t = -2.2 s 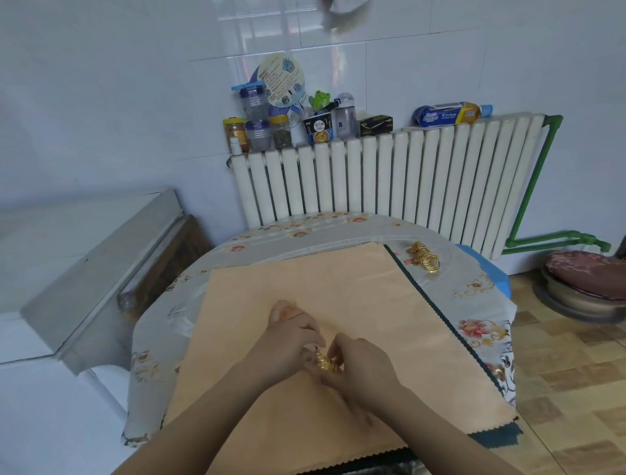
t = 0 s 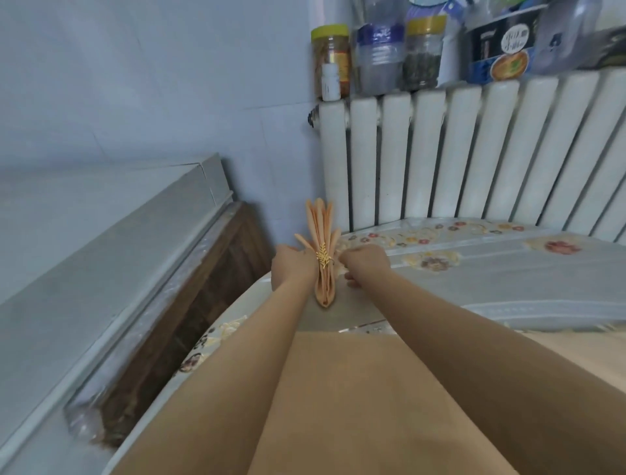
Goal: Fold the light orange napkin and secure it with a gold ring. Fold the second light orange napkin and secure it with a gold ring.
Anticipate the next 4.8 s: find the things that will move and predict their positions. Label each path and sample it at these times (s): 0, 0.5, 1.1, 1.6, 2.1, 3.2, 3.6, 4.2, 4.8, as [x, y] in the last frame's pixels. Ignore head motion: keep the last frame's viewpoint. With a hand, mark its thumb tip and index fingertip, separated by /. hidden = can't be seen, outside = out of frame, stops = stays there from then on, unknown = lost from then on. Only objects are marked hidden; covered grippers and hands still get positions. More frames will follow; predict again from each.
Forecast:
light orange cloth napkin: [362, 421] [362, 421] [362, 421] outside outside outside outside outside outside
left hand: [305, 245]/[299, 250] [370, 419]/[356, 394] unknown
right hand: [344, 255]/[344, 259] [426, 380]/[405, 362] unknown

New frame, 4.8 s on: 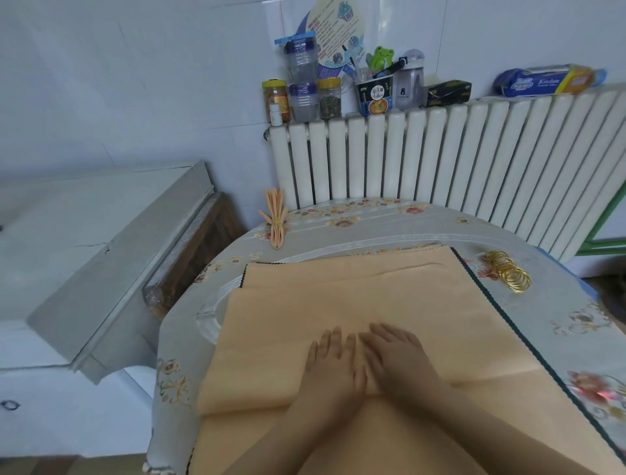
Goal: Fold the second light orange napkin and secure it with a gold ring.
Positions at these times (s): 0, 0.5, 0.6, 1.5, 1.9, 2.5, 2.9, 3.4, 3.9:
light orange cloth napkin: [357, 328] [368, 346] [368, 346] [368, 346] [363, 336] [364, 344] [368, 346] [360, 341] [356, 342]
left hand: [362, 366]/[353, 326] [362, 373]/[354, 336] [363, 374]/[353, 338] [253, 346]/[248, 331] [234, 318]/[219, 300] [297, 372]/[308, 360] [323, 394]/[321, 382] [304, 370]/[295, 337] [301, 373]/[293, 339]
right hand: [367, 344]/[355, 328] [446, 354]/[453, 323] [446, 350]/[452, 319] [321, 361]/[316, 337] [316, 372]/[317, 363] [341, 329]/[344, 312] [344, 354]/[334, 325] [340, 361]/[323, 344] [347, 374]/[346, 356]

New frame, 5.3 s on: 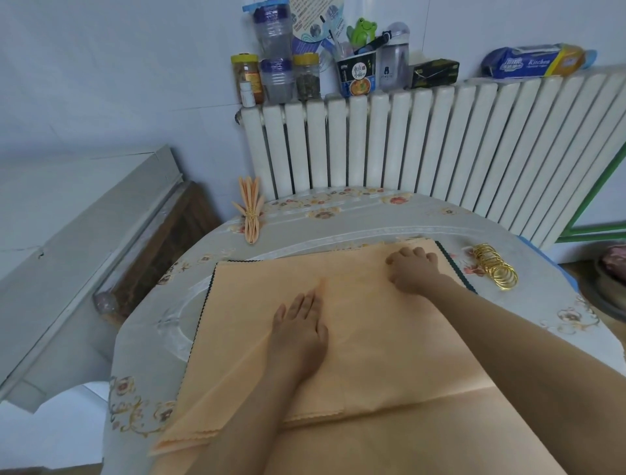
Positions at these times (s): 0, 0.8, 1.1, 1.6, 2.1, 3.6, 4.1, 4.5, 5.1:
light orange cloth napkin: [342, 348] [345, 348] [335, 355] [335, 356] [331, 358] [327, 369] stops
left hand: [319, 314]/[317, 286] [323, 311]/[318, 289] [335, 317]/[324, 286] [340, 325]/[333, 295] [333, 314]/[329, 302] [326, 408]/[326, 370] [326, 407]/[326, 369] [325, 412]/[326, 373] [274, 411]/[277, 406]
right hand: [395, 270]/[389, 257] [395, 308]/[391, 305] [362, 379]/[359, 377] [340, 382]/[342, 387] [334, 417]/[337, 414] [370, 370]/[370, 381] [337, 414]/[342, 417] [332, 413]/[336, 419] [328, 413]/[338, 418]

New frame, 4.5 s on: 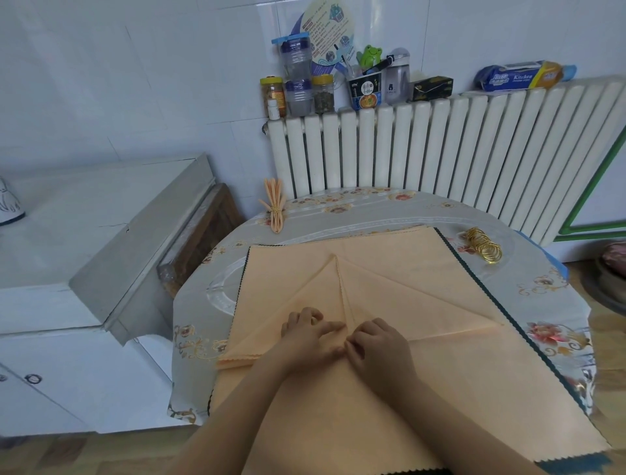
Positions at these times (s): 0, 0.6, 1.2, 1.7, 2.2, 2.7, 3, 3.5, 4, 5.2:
left hand: [343, 345]/[344, 321] [305, 343]/[306, 341] [343, 291]/[350, 280] [326, 270]/[331, 261] [333, 281]/[337, 280] [362, 342]/[358, 335] [363, 340]/[360, 333] [378, 336]/[365, 333] [360, 349]/[349, 349] [356, 338]/[360, 329]
right hand: [349, 342]/[352, 350] [346, 341]/[354, 348] [344, 338]/[359, 342] [346, 339]/[361, 339] [345, 335]/[347, 338] [361, 340]/[373, 340] [385, 333]/[382, 330] [389, 333]/[389, 331] [391, 272]/[389, 270] [360, 280]/[362, 276]

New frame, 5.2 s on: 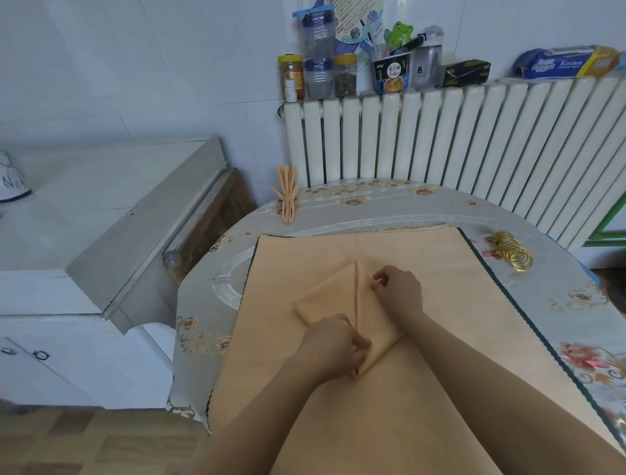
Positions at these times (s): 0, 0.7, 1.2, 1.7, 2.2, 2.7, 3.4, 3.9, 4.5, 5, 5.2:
light orange cloth napkin: [355, 313] [356, 317] [351, 345] [345, 359] [342, 358] [344, 360] [348, 349] [348, 347] [351, 345] [361, 353] [363, 354]
left hand: [367, 345]/[371, 336] [346, 340]/[366, 339] [389, 371]/[379, 361] [365, 359]/[361, 325] [337, 366]/[342, 334] [328, 374]/[326, 371] [343, 354]/[334, 365] [329, 349]/[322, 351] [329, 342]/[333, 327] [387, 334]/[395, 324] [387, 332]/[381, 325]
right hand: [373, 281]/[375, 277] [351, 379]/[353, 374] [411, 368]/[408, 365] [393, 368]/[383, 359] [386, 366]/[380, 363] [394, 402]/[391, 390] [385, 369]/[385, 365] [393, 367]/[401, 369] [390, 357]/[389, 352] [390, 354]/[381, 346] [389, 353]/[382, 344]

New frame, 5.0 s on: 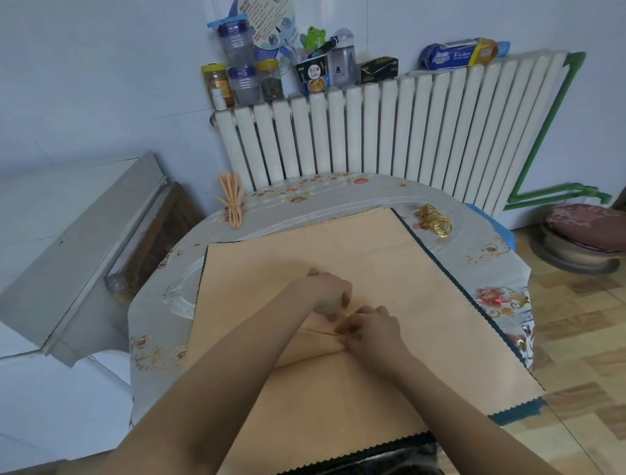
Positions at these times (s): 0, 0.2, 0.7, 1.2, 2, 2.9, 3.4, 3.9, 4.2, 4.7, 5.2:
light orange cloth napkin: [315, 333] [317, 333] [303, 332] [297, 334] [300, 344] [305, 341] [306, 344] [289, 340] [288, 342] [294, 345] [292, 319]
left hand: [336, 311]/[343, 302] [336, 310]/[331, 305] [325, 332]/[333, 329] [320, 336]/[327, 318] [317, 340]/[315, 326] [318, 329]/[307, 326] [294, 336]/[290, 334] [274, 345]/[246, 334] [278, 348]/[260, 327] [284, 366]/[284, 350] [287, 325]/[278, 321]
right hand: [339, 327]/[331, 322] [338, 327]/[332, 320] [341, 340]/[348, 324] [352, 347]/[350, 340] [337, 330]/[339, 319] [343, 323]/[345, 316] [343, 340]/[341, 333] [336, 329]/[336, 332] [335, 329]/[331, 323] [332, 354]/[333, 337] [328, 328]/[331, 320]

